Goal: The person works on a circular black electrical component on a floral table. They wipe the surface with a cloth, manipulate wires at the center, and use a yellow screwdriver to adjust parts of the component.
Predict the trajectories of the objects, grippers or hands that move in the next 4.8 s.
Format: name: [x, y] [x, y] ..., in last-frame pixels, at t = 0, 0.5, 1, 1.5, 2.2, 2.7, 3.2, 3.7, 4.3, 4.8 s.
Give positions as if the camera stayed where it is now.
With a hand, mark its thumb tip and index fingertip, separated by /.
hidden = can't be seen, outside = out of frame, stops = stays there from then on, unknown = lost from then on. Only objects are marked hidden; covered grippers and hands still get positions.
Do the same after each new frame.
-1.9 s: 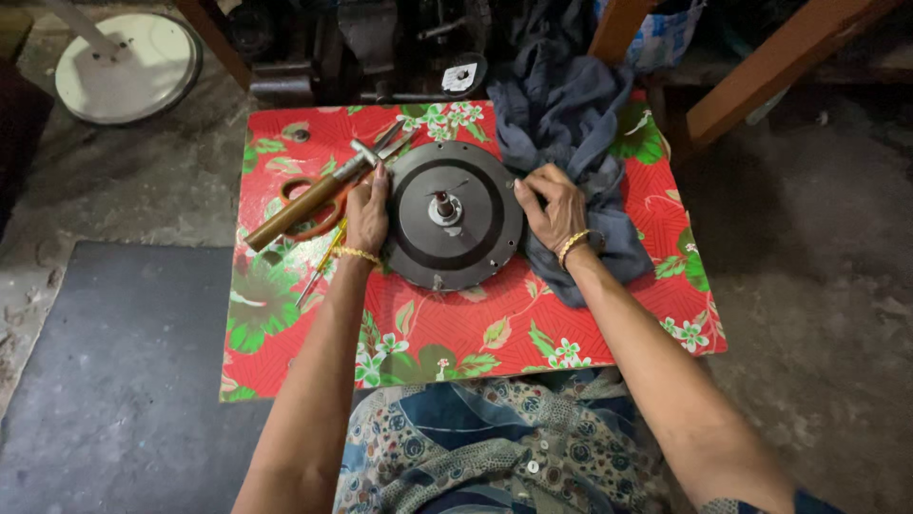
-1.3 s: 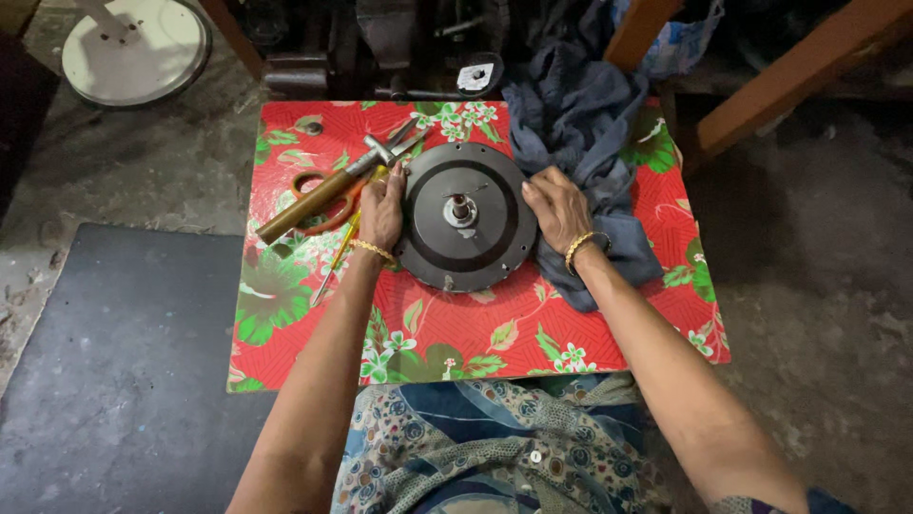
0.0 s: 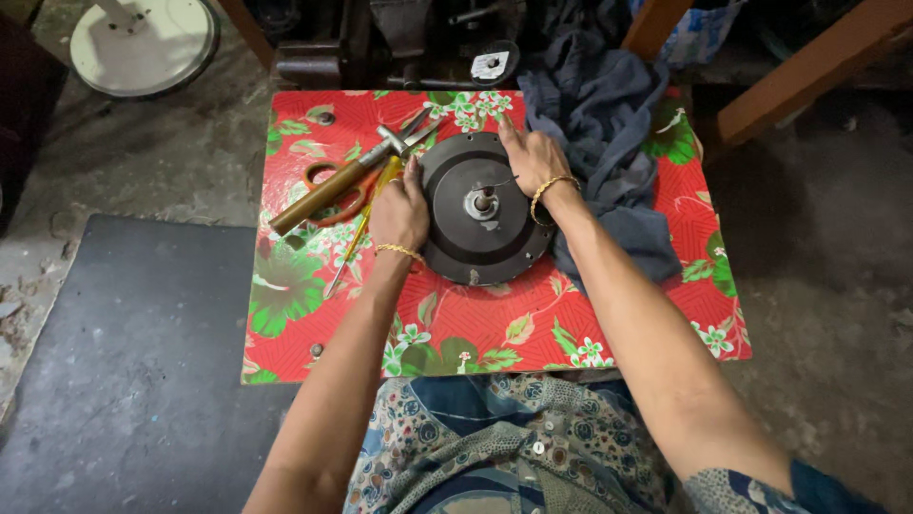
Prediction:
left hand: [411, 161]/[409, 195] [417, 167]/[414, 188] [414, 182]/[420, 165] stops
right hand: [501, 121]/[509, 142] [512, 127]/[516, 147] [473, 206]/[485, 177] [486, 164]/[484, 176] [486, 190]/[489, 160] [490, 190]/[500, 186] [490, 194]/[485, 181] [480, 175]/[476, 168] [487, 194]/[480, 171] [489, 196]/[496, 184]

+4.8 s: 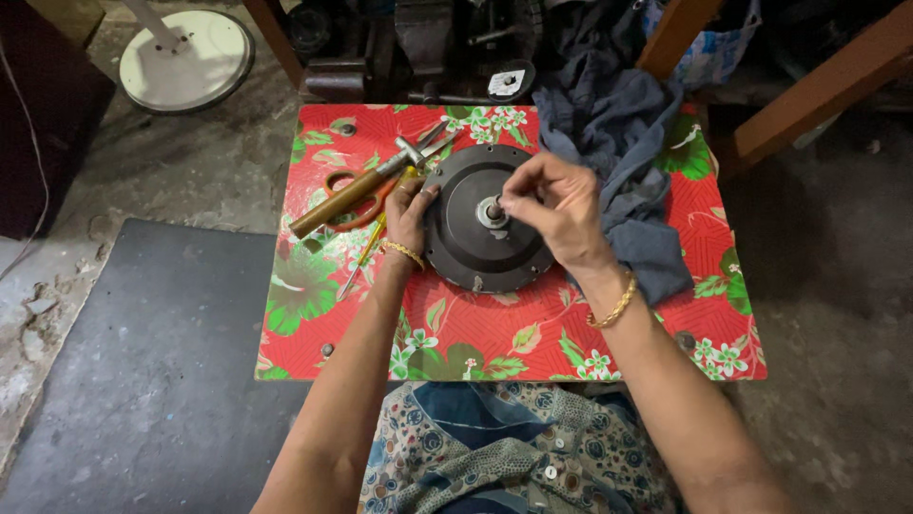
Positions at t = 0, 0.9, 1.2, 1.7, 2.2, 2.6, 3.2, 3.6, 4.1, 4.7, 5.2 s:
left hand: [428, 192]/[435, 181] [429, 189]/[436, 183] [425, 189]/[432, 179] [432, 190]/[437, 182] [430, 191]/[435, 182] [429, 189]/[435, 181] [432, 189]/[438, 181] [433, 191]/[438, 182] [432, 189]/[438, 181] [417, 183]/[427, 168] [453, 213]/[429, 177]
right hand: [505, 202]/[512, 190] [497, 199]/[498, 182] [490, 204]/[497, 175] [484, 186]/[510, 185] [525, 130]/[531, 144] [498, 198]/[502, 188] [500, 187]/[496, 174] [580, 80]/[570, 78] [503, 186]/[501, 184] [497, 186]/[510, 187] [499, 132]/[531, 152]

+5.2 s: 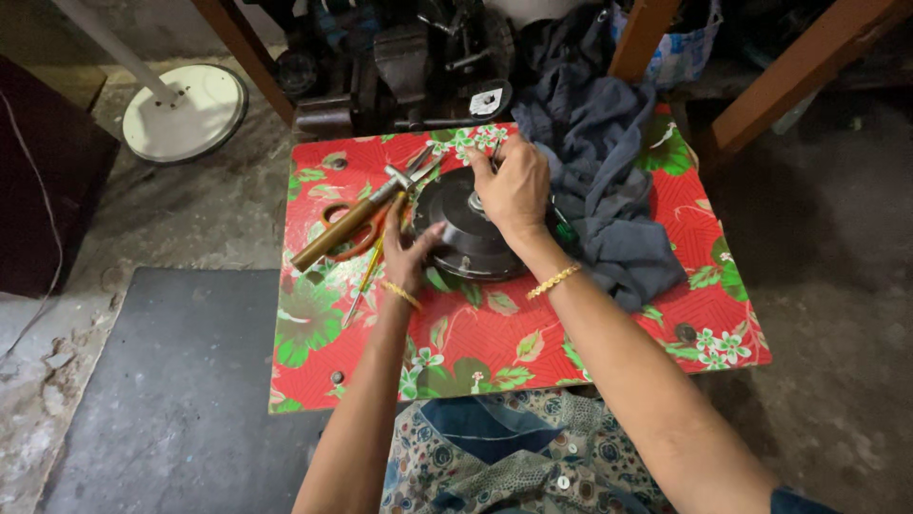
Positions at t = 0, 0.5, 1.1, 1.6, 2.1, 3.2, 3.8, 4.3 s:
left hand: [433, 234]/[407, 202] [410, 203]/[416, 191] [407, 214]/[411, 193] stops
right hand: [467, 153]/[499, 169] [484, 184]/[488, 151] [481, 166]/[480, 153] [487, 159]/[496, 153] [453, 165]/[493, 163] [479, 166]/[486, 172] [479, 189]/[485, 193] [486, 169]/[496, 158]

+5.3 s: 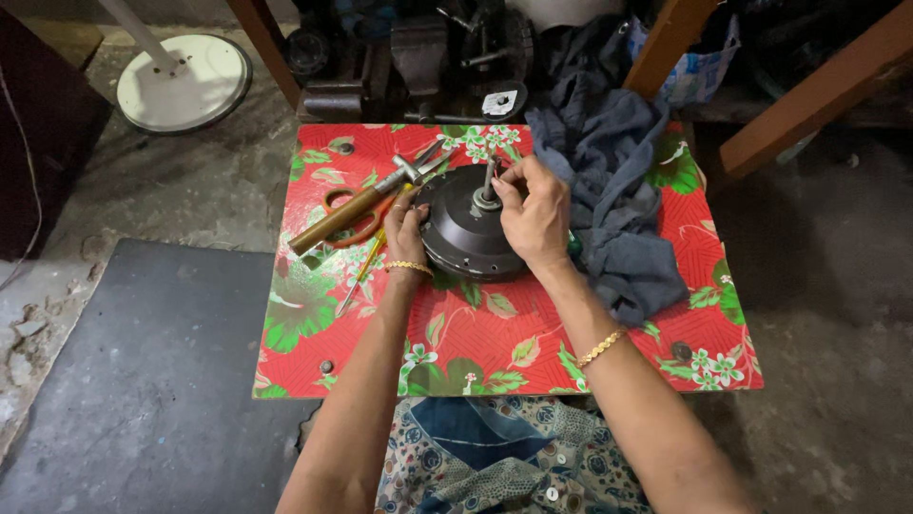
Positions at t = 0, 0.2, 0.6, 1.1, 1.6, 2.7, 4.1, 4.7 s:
right hand: [497, 179]/[509, 183] [501, 183]/[509, 188] [498, 170]/[506, 176] [492, 168]/[502, 174] [500, 188]/[511, 192] [506, 176]/[512, 187] [497, 140]/[510, 145] [507, 177]/[520, 186]

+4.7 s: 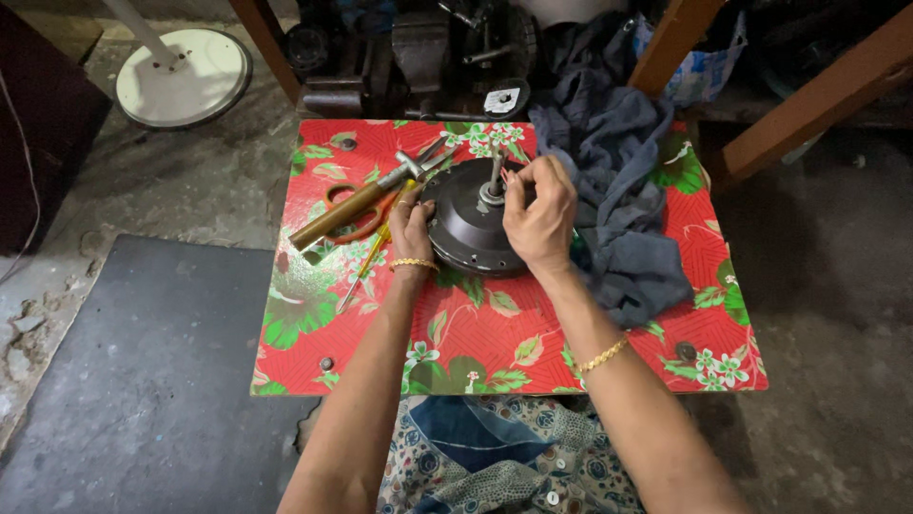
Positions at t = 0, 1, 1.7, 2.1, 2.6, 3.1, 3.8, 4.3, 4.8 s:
left hand: [420, 205]/[423, 184] [433, 194]/[428, 177] [501, 162]/[482, 161] [491, 166]/[475, 176] [488, 181]/[476, 186] [494, 192]/[477, 200] [482, 175]/[470, 173] [493, 181]/[478, 182] [503, 205]/[490, 204]
right hand: [510, 171]/[523, 181] [563, 181]/[576, 190] stops

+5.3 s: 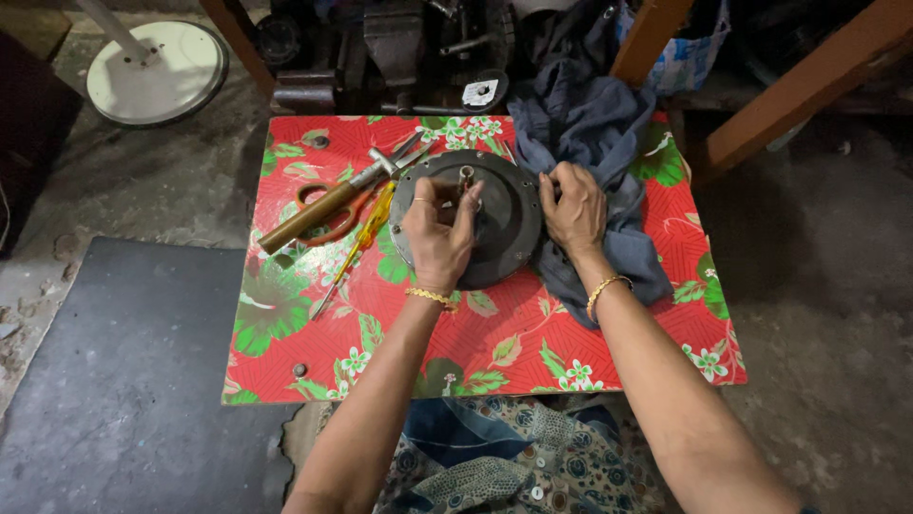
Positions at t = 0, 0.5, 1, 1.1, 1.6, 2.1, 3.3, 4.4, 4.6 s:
left hand: [479, 189]/[460, 194] [479, 204]/[471, 205] [506, 219]/[469, 214] [499, 206]/[467, 209] [474, 215]/[472, 206] [476, 223]/[476, 221] [482, 240]/[474, 261] [443, 224]/[469, 215] [467, 233]/[478, 222]

